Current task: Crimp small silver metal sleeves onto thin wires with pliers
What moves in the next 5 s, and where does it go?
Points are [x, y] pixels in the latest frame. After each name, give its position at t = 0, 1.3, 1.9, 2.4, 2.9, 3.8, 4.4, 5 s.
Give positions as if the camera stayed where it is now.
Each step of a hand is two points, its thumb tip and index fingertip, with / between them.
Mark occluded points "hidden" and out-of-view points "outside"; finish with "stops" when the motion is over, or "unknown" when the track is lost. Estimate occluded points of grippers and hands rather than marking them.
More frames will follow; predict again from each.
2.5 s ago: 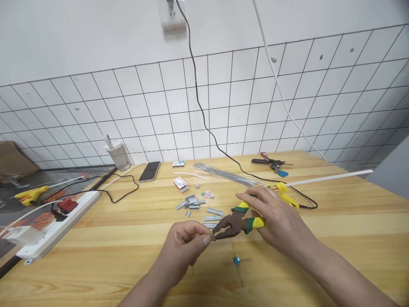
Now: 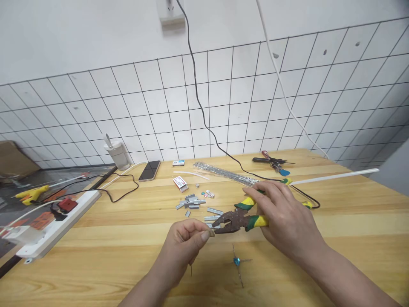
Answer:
thin wire piece with metal sleeve: [212, 233] [211, 237] [211, 242] [212, 243] [213, 240] stops
left hand: [211, 230]/[210, 238] [209, 235]/[209, 240] [208, 241]/[202, 249] [209, 243]/[203, 248] [211, 236]/[211, 243] [208, 236]/[207, 242] [207, 238]/[199, 247] [208, 239]/[200, 248]
right hand: [271, 209]/[246, 191] [271, 212]/[245, 194] [265, 202]/[246, 188] [264, 201]/[244, 188] [267, 205]/[246, 194] [268, 209]/[245, 190] [269, 201]/[247, 184] [267, 200]/[246, 187]

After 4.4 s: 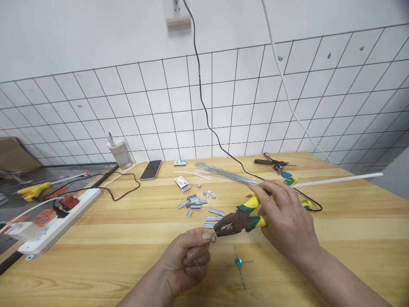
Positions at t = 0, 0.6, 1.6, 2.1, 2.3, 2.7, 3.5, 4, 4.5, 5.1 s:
yellow and green pliers: [254, 214] [255, 214] [255, 218] [269, 218] [269, 221] [276, 229] stops
thin wire piece with metal sleeve: [213, 236] [214, 239] [213, 234] [208, 224] [211, 227] [219, 221] [229, 205] [221, 208] [221, 211] [224, 216]
left hand: [210, 238]/[202, 246] [211, 239]/[202, 248] [214, 232]/[213, 242] [208, 220]/[211, 232] [211, 223]/[213, 233] [219, 207]/[221, 226] [222, 208]/[221, 200] [217, 209]/[223, 211] [221, 213]/[226, 219] [225, 221]/[228, 236]
right hand: [272, 202]/[251, 185] [270, 202]/[250, 188] [271, 215]/[250, 204] [266, 221]/[278, 223] [263, 225]/[270, 224] [228, 222]/[220, 225] [237, 211]/[235, 213] [240, 218]/[232, 221] [228, 217]/[229, 225] [237, 223]/[231, 231]

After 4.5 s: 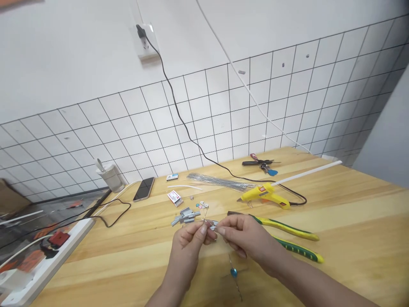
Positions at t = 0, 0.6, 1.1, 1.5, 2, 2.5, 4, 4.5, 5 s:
thin wire piece with metal sleeve: [209, 223] [212, 228] [213, 231] [214, 232] [215, 233] [216, 233] [213, 231] [212, 233] [214, 235]
left hand: [208, 225]/[215, 230] [213, 232]/[219, 247] [212, 235]/[221, 238] [211, 237]/[218, 246] [213, 237]/[217, 250] [215, 236]/[219, 255] [210, 228]/[214, 231] [212, 230]/[212, 236] [214, 233]/[213, 244]
right hand: [216, 228]/[219, 236] [225, 232]/[221, 241] [213, 237]/[222, 244] [216, 235]/[220, 241] [220, 234]/[220, 241] [222, 234]/[225, 245] [217, 236]/[217, 234] [217, 234]/[218, 237] [224, 238]/[223, 253]

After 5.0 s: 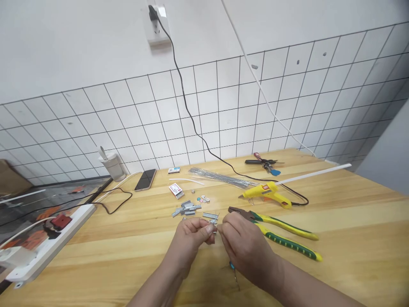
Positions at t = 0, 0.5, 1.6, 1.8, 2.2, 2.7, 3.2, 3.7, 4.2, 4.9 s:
left hand: [216, 225]/[215, 236] [213, 222]/[212, 229] [212, 220]/[210, 226] [213, 221]/[213, 227] [214, 225]/[214, 231] [214, 224]/[213, 231] [216, 226]/[214, 232] [216, 228]/[213, 238] [212, 224]/[210, 232] [221, 233]/[219, 222]
right hand: [225, 231]/[224, 245] [217, 223]/[225, 233] [220, 219]/[220, 232] [217, 225]/[225, 235] [217, 229]/[223, 233] [218, 232]/[218, 236] [219, 238]/[233, 245] [219, 236]/[230, 248] [217, 238]/[220, 235] [222, 215]/[226, 222]

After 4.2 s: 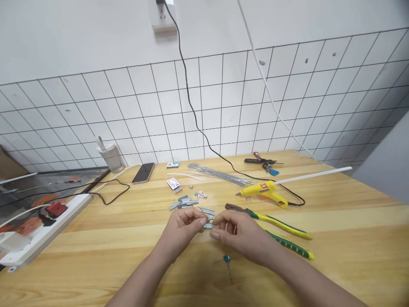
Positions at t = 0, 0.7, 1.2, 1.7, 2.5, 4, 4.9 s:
thin wire piece with metal sleeve: [210, 220] [217, 217] [212, 217] [213, 218] [213, 221] [205, 216] [189, 215]
left hand: [209, 219]/[206, 226] [217, 228]/[216, 217] [216, 223]/[213, 224] [214, 220]/[210, 222] [214, 221]/[210, 227] [207, 216]/[206, 219] [190, 215]/[192, 216]
right hand: [213, 232]/[216, 230] [219, 210]/[222, 218] [215, 215]/[216, 221] [212, 217]/[217, 223] [217, 218]/[216, 217] [219, 220]/[220, 226] [279, 229]/[259, 217]

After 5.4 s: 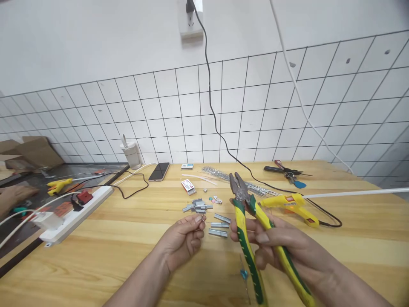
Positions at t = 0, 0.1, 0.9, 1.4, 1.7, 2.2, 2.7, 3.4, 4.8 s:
yellow and green pliers: [254, 225] [257, 225] [257, 218] [255, 224] [253, 227] [253, 229] [253, 236] [258, 228] [255, 232]
thin wire piece with metal sleeve: [203, 217] [202, 218] [208, 226] [210, 230] [210, 231] [210, 232] [208, 227] stops
left hand: [202, 218]/[202, 218] [202, 219]/[202, 219] [210, 224]/[207, 232] [212, 228]/[209, 236] [212, 230]/[207, 239] [213, 233]/[208, 239] [210, 227]/[209, 232] stops
right hand: [259, 238]/[235, 219] [261, 239]/[242, 225] [281, 221]/[247, 200] [269, 218]/[245, 204] [267, 220]/[242, 206] [267, 223]/[245, 212] [269, 235]/[256, 235] [284, 237]/[251, 218] [276, 237]/[249, 227]

